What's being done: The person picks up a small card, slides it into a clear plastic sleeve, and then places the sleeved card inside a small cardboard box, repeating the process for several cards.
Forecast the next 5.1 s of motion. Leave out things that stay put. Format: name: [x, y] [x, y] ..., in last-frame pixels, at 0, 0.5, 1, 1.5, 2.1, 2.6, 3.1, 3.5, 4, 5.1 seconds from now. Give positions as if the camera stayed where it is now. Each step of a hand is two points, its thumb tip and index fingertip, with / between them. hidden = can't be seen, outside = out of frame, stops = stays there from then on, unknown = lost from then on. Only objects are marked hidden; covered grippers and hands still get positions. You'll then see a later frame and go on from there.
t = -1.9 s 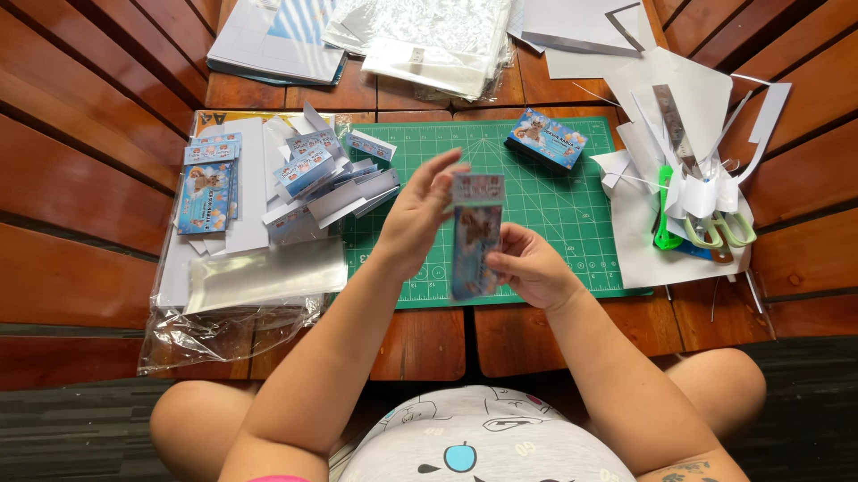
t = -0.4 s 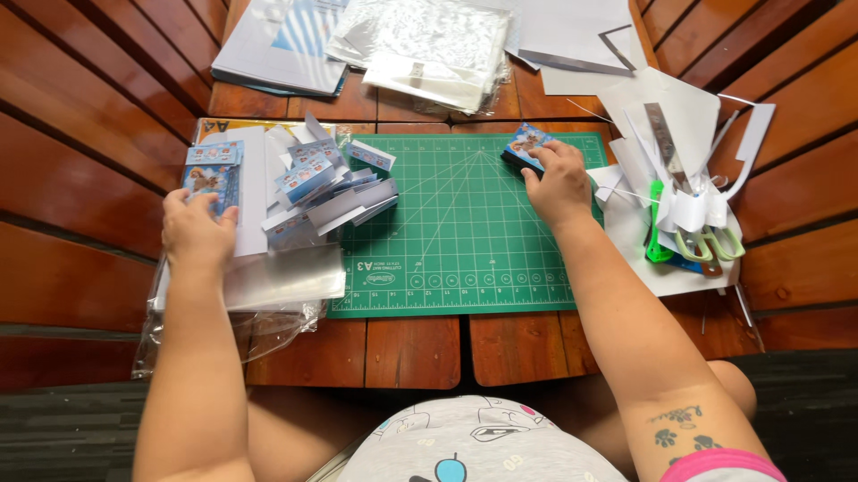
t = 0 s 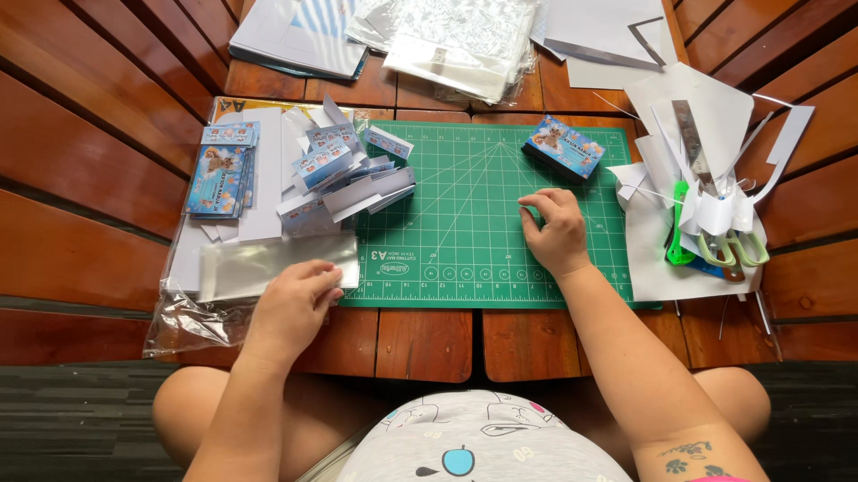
clear plastic sleeve: [277, 264] [279, 263] [441, 238] [490, 205] [490, 203] [488, 213] [463, 232] [473, 223] stops
left hand: [337, 291]/[339, 277] [341, 275]/[321, 283] [498, 283]/[490, 277] [457, 231]/[450, 192] [425, 198]/[440, 207] [432, 216]/[432, 205] [487, 252]/[495, 228] [502, 244]/[505, 217] [508, 245]/[512, 217] [508, 245]/[512, 218]
right hand: [523, 208]/[522, 202] [519, 204]/[523, 205] [487, 233]/[480, 219] [555, 216]/[550, 204] [555, 207]/[553, 196] [551, 209]/[559, 205] [516, 252]/[508, 250] [556, 227]/[554, 216] [552, 227]/[554, 209] [548, 225]/[549, 209]

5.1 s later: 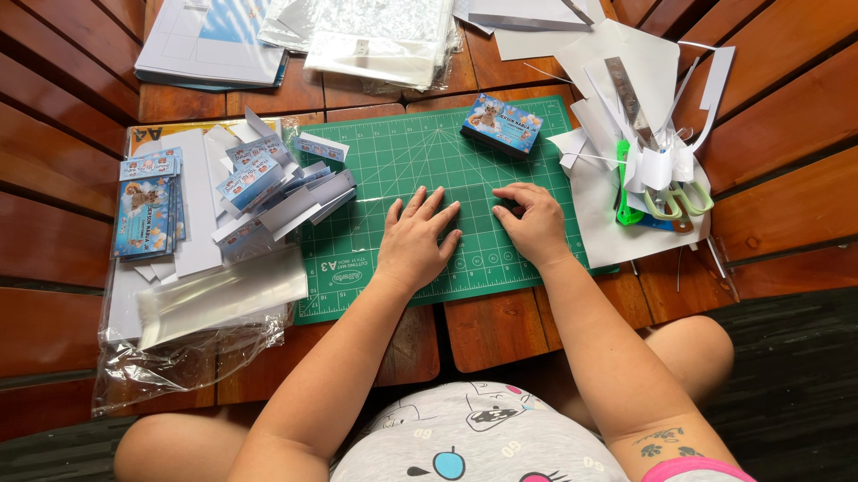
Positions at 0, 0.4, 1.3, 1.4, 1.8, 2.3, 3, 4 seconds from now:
small folded blue header card: [322, 147] [322, 147] [319, 144] [321, 141] [461, 111] [575, 178] [478, 271] [476, 288]
left hand: [458, 235]/[459, 207] [458, 235]/[459, 207] [451, 237]/[447, 214] [442, 240]/[441, 222] [456, 236]/[453, 204] [460, 234]/[454, 198] [463, 245]/[469, 243] [463, 268]/[465, 263]
right hand: [496, 208]/[494, 192] [483, 214]/[483, 203] [335, 150]/[339, 137] [337, 142]/[337, 140] [487, 113]/[482, 92] [599, 183]/[599, 172] [467, 244]/[466, 240] [463, 264]/[466, 263]

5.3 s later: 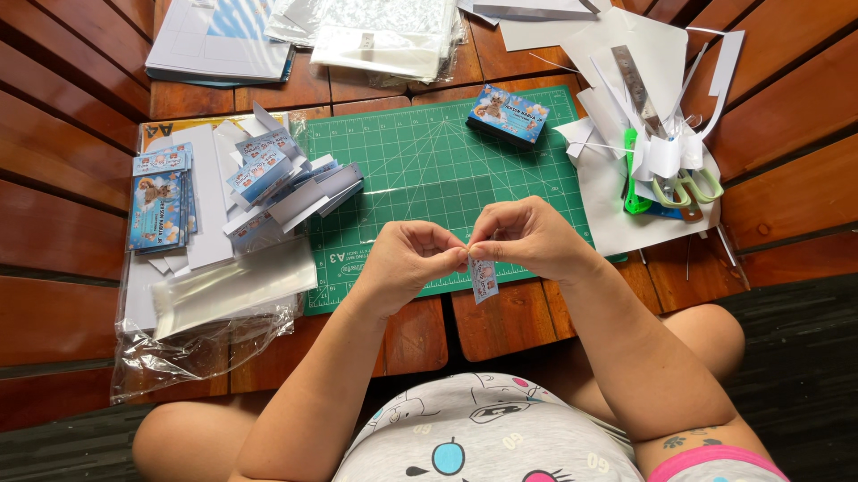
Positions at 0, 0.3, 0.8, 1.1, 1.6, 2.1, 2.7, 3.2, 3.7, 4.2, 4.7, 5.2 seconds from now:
small folded blue header card: [484, 274] [483, 275] [484, 277] [475, 252] [458, 239] [454, 226] [453, 226] [452, 225] [456, 240] [454, 246] [458, 241] [450, 248]
left hand: [468, 257]/[470, 252] [468, 257]/[469, 252] [469, 260]/[469, 255] [461, 244]/[462, 239] [463, 231]/[460, 223] [467, 239]/[470, 230] [466, 241]/[469, 231] [467, 241]/[467, 231] [455, 243]/[457, 240] [453, 230]/[450, 231] [458, 239]/[451, 243] [434, 236]/[440, 240]
right hand: [469, 254]/[471, 251] [470, 254]/[471, 250] [469, 258]/[471, 252] [466, 235]/[482, 214] [469, 234]/[467, 226] [474, 232]/[471, 229] [471, 234]/[470, 237] [475, 234]/[471, 234] [473, 237]/[469, 237] [466, 230]/[470, 229] [470, 221]/[477, 223] [485, 235]/[470, 205]

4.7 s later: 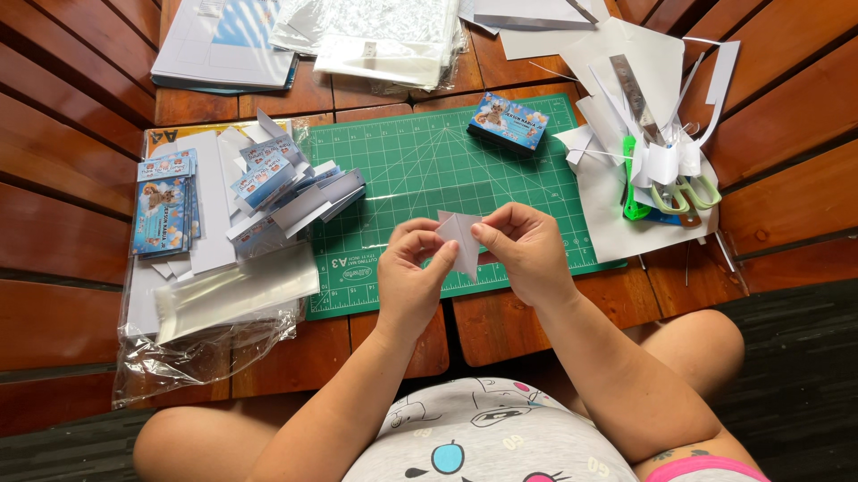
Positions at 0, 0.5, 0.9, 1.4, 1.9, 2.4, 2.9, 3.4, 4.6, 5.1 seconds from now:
small folded blue header card: [459, 245] [451, 252] [456, 256] [485, 233] [582, 193] [571, 190] [508, 193] [500, 197] stops
left hand: [459, 243]/[451, 248] [435, 240]/[440, 244] [457, 256]/[450, 247] [465, 245]/[460, 250] [487, 211]/[488, 191] [476, 208]/[476, 187] [474, 218]/[471, 192] stops
right hand: [471, 226]/[477, 227] [486, 239]/[471, 210] [470, 266]/[487, 257] [477, 234]/[488, 218] [582, 192]/[605, 173] [566, 190]/[597, 159] [504, 198]/[503, 174] [499, 202]/[494, 180] [495, 203]/[489, 184] [495, 203]/[488, 184]

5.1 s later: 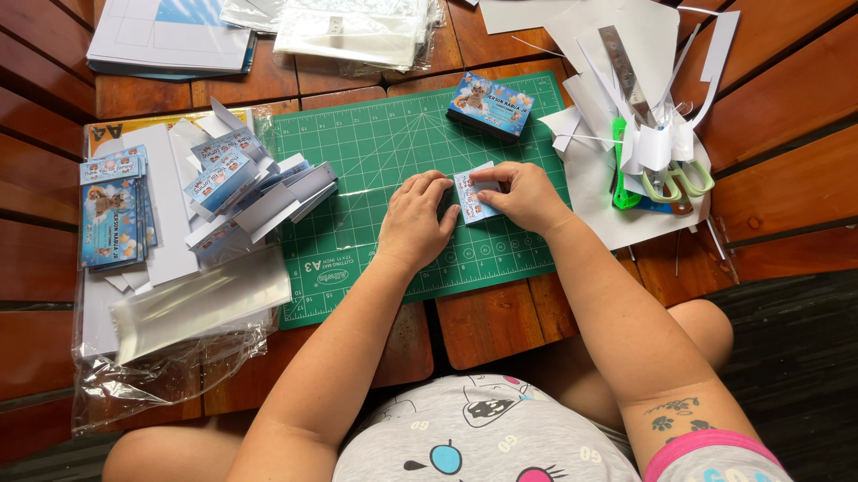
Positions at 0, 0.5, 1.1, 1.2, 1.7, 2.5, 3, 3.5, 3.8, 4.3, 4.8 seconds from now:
clear plastic sleeve: [404, 209] [404, 209] [404, 209] [404, 209] [404, 209] [405, 220] [382, 238] stops
small folded blue header card: [479, 193] [478, 193] [477, 193] [478, 193] [478, 195] [474, 187] [452, 204] [455, 205] [460, 204] [461, 206] [451, 210]
white adhesive backing paper: hidden hidden hidden hidden hidden [482, 184] [461, 200] [463, 198] [485, 179] [586, 144] hidden
left hand: [457, 209]/[451, 186] [461, 211]/[451, 184] [462, 213]/[452, 183] [462, 215]/[453, 181] [465, 218]/[457, 178] [362, 239]/[357, 236] [444, 224]/[436, 197] [457, 234]/[443, 188] stops
right hand: [478, 196]/[470, 176] [478, 197]/[470, 178] [478, 198]/[469, 178] [478, 198]/[469, 178] [477, 202]/[475, 182] [478, 183]/[477, 168] [464, 199]/[464, 168] [462, 208]/[468, 198] [496, 183]/[505, 191] [597, 145]/[599, 137] [462, 203]/[459, 177]

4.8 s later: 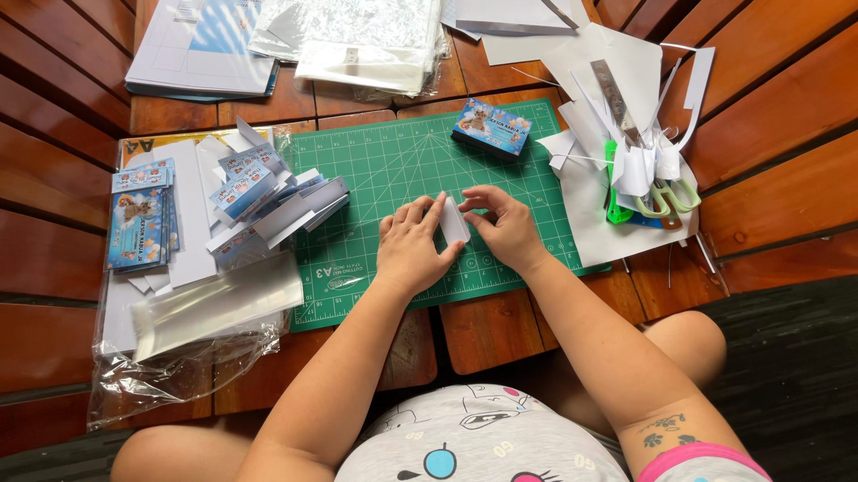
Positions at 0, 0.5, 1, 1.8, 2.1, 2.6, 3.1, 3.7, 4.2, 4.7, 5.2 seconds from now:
clear plastic sleeve: [393, 249] [387, 247] [387, 247] [387, 247] [387, 247] [387, 247] [387, 247] [387, 247] [387, 247] [389, 248] [417, 314]
small folded blue header card: [453, 221] [448, 222] [447, 223] [448, 223] [448, 222] [449, 224] [449, 225] [449, 222] [450, 222] [450, 221] [488, 302]
left hand: [461, 246]/[443, 196] [428, 236]/[419, 212] [428, 235]/[423, 215] [440, 236]/[437, 211] [445, 237]/[439, 212] [446, 242]/[439, 212] [447, 243]/[441, 206] [449, 244]/[439, 203] [449, 243]/[438, 202] [451, 244]/[439, 204] [492, 338]/[488, 302]
right hand: [463, 214]/[461, 190] [452, 225]/[445, 219] [451, 226]/[445, 221] [451, 226]/[445, 220] [452, 226]/[444, 219] [450, 209]/[455, 204] [441, 205]/[467, 195] [460, 238]/[479, 212] [444, 198]/[469, 188] [471, 249]/[481, 215] [481, 212]/[478, 199]

